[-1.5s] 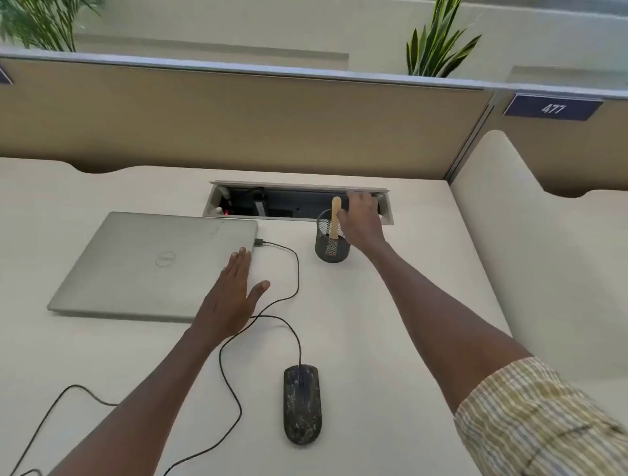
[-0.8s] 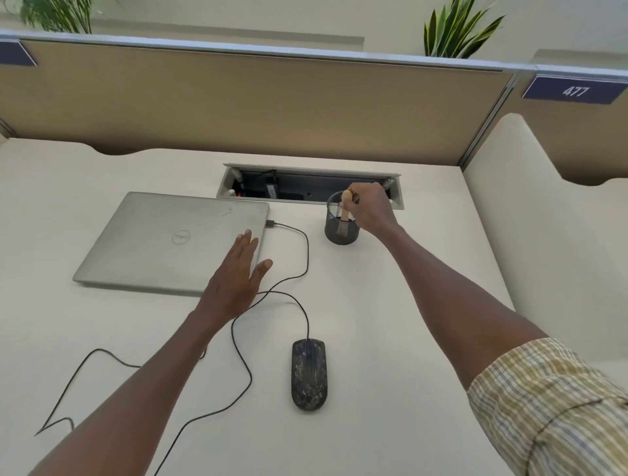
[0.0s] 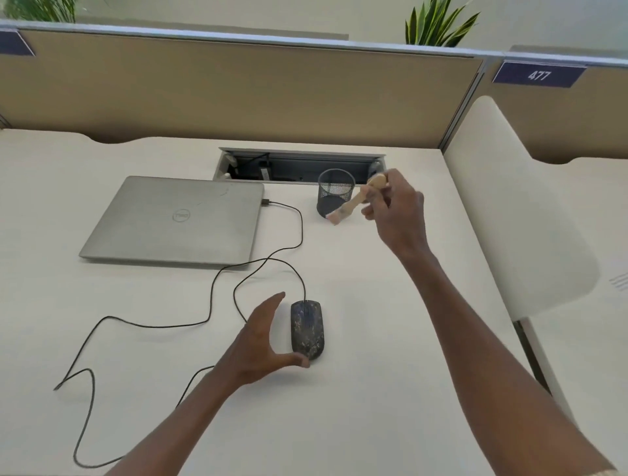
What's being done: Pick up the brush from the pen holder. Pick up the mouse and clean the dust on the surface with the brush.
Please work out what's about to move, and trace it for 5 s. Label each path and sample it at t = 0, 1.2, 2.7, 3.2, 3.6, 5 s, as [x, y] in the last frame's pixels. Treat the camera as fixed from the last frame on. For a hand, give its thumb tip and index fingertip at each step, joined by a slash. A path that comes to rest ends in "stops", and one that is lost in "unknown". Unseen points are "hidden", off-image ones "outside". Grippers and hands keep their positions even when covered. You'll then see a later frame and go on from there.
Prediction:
small wooden-handled brush: [356, 199] [390, 264] outside outside outside outside
black wired computer mouse: [307, 329] [306, 329] outside outside outside outside
left hand: [310, 363]/[283, 292] [315, 368]/[297, 299] outside/[329, 473] outside outside outside
right hand: [370, 185]/[373, 189] [406, 254]/[409, 257] outside outside outside outside

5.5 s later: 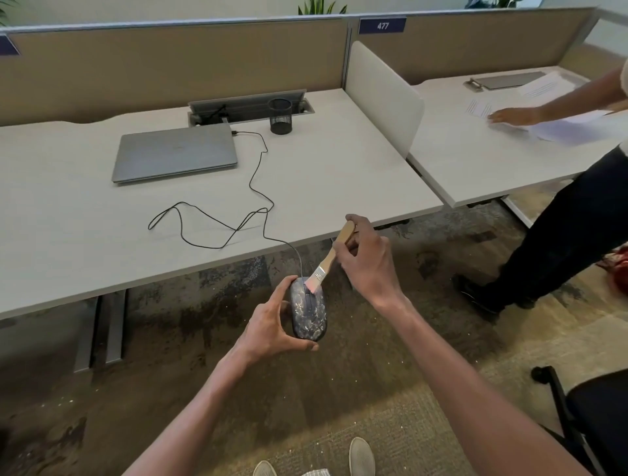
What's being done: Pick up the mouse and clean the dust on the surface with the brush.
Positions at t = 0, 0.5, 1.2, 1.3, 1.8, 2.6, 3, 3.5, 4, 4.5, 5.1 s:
small wooden-handled brush: [331, 256] [343, 255] [337, 263] [346, 268] [350, 264] [355, 270] [344, 265] [346, 273] [358, 275] [348, 270] [322, 268]
black wired computer mouse: [308, 309] [306, 310] [310, 323] [309, 324] [307, 314] [313, 307] [315, 308] [313, 305] [313, 307] [301, 304] [290, 298]
left hand: [318, 347]/[298, 274] [318, 350]/[297, 277] [318, 364]/[303, 286] [317, 366]/[302, 287] [319, 355]/[298, 281] [327, 347]/[300, 274] [327, 346]/[300, 274] [329, 341]/[297, 272] [327, 343]/[297, 275] [319, 341]/[284, 275] [309, 332]/[272, 271]
right hand: [338, 240]/[350, 213] [350, 242]/[364, 218] [347, 246]/[357, 236] [356, 253]/[361, 252] [357, 245]/[367, 234] [360, 255]/[372, 234] [352, 249]/[367, 224] [352, 261]/[366, 237] [367, 262]/[380, 242] [355, 259]/[369, 239] [329, 256]/[343, 233]

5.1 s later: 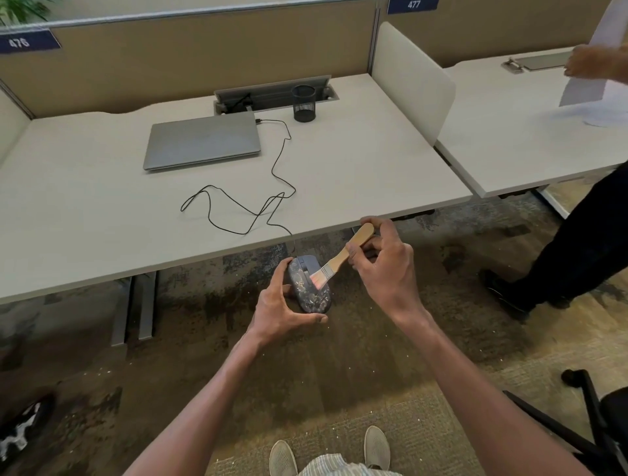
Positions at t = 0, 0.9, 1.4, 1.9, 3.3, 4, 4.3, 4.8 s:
small wooden-handled brush: [342, 255] [362, 271] [366, 267] [340, 291] [331, 304] [357, 317] [345, 300] [352, 301]
black wired computer mouse: [309, 285] [315, 299] [313, 300] [288, 309] [296, 307] [294, 297] stops
left hand: [328, 318]/[292, 257] [339, 331]/[291, 272] [341, 332]/[286, 275] [313, 344]/[265, 282] [323, 340]/[270, 282] [321, 328]/[269, 274] stops
right hand: [350, 243]/[365, 220] [364, 260]/[374, 238] [371, 257]/[381, 229] [346, 281]/[355, 259] [348, 306]/[337, 296] [372, 320]/[359, 313] [370, 302]/[350, 292] [375, 298]/[361, 292]

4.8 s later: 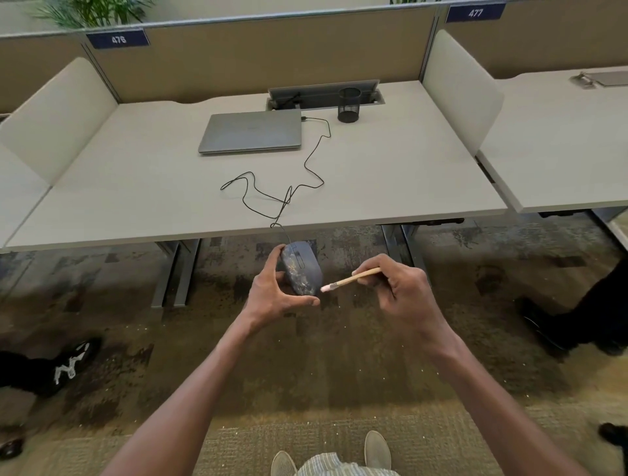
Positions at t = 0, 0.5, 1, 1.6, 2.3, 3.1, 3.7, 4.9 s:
small wooden-handled brush: [351, 279] [339, 254] [335, 235] [331, 235] [355, 245] [362, 250] [336, 236] [337, 240]
black wired computer mouse: [301, 268] [317, 282] [319, 283] [316, 282] [311, 279] [310, 273] [330, 284] [326, 278]
left hand: [320, 303]/[284, 245] [328, 319]/[305, 253] [327, 319]/[307, 253] [323, 319]/[304, 251] [325, 316]/[298, 249] [325, 312]/[298, 242] [338, 327]/[321, 248] [356, 321]/[304, 278]
right hand: [373, 280]/[360, 271] [352, 247]/[344, 244] [352, 227]/[345, 224] [347, 226]/[340, 225] [367, 237]/[367, 235] [369, 251]/[368, 245] [336, 229]/[338, 229] [349, 228]/[348, 236]

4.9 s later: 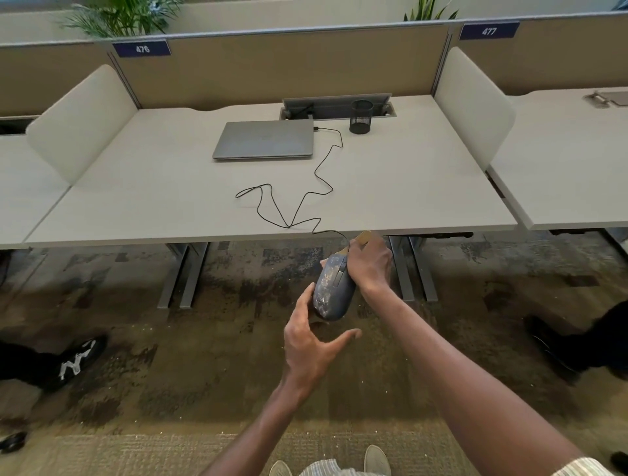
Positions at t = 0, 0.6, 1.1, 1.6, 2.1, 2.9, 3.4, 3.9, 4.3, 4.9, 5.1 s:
small wooden-handled brush: [345, 249] [350, 254] [375, 240] [339, 238] [305, 260] [307, 239] [315, 243] [317, 239] [317, 238] [309, 233] [307, 237]
black wired computer mouse: [334, 287] [330, 288] [317, 282] [327, 280] [329, 284] [333, 284] [331, 289] stops
left hand: [362, 331]/[312, 285] [342, 314]/[309, 282] [323, 307]/[293, 277] [333, 302]/[304, 269] [336, 301]/[311, 274] [339, 308]/[314, 276] [335, 313]/[311, 277] [329, 312]/[304, 276] [331, 316]/[307, 278] stops
right hand: [358, 238]/[356, 246] [361, 245]/[363, 251] [380, 233]/[386, 236] [341, 225]/[348, 218] [299, 245]/[311, 243] [304, 220]/[312, 225] [311, 228]/[317, 230] [326, 222]/[319, 226] [322, 221]/[318, 226] [310, 216]/[309, 218] [305, 222]/[306, 223]

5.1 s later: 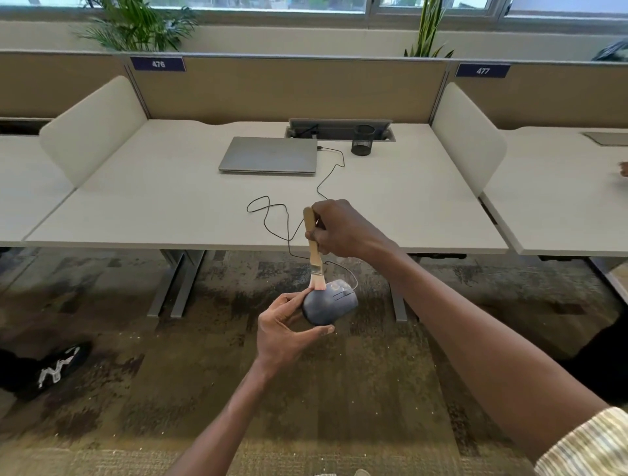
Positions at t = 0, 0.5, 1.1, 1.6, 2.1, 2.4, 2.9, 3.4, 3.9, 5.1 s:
small wooden-handled brush: [313, 247] [322, 246] [318, 268] [309, 269] [314, 266] [315, 264] [323, 257] [323, 264] [323, 253] [316, 265]
black wired computer mouse: [330, 302] [329, 303] [306, 318] [297, 321] [295, 313] [296, 312] [296, 310] [300, 316] [299, 316] [310, 320]
left hand: [331, 329]/[309, 289] [332, 332]/[310, 290] [304, 348]/[283, 309] [297, 348]/[275, 310] [292, 343]/[274, 305] [293, 341]/[274, 303] [293, 342]/[275, 302] [291, 350]/[278, 308] [291, 349]/[277, 308] [301, 356]/[286, 313]
right hand: [311, 233]/[313, 235] [321, 229]/[322, 233] [320, 252]/[323, 254] [310, 256]/[312, 255] [320, 253]/[321, 254] [324, 251]/[323, 253] [338, 246]/[330, 247] [342, 252]/[328, 253] [339, 240]/[330, 241] [311, 249]/[319, 246]

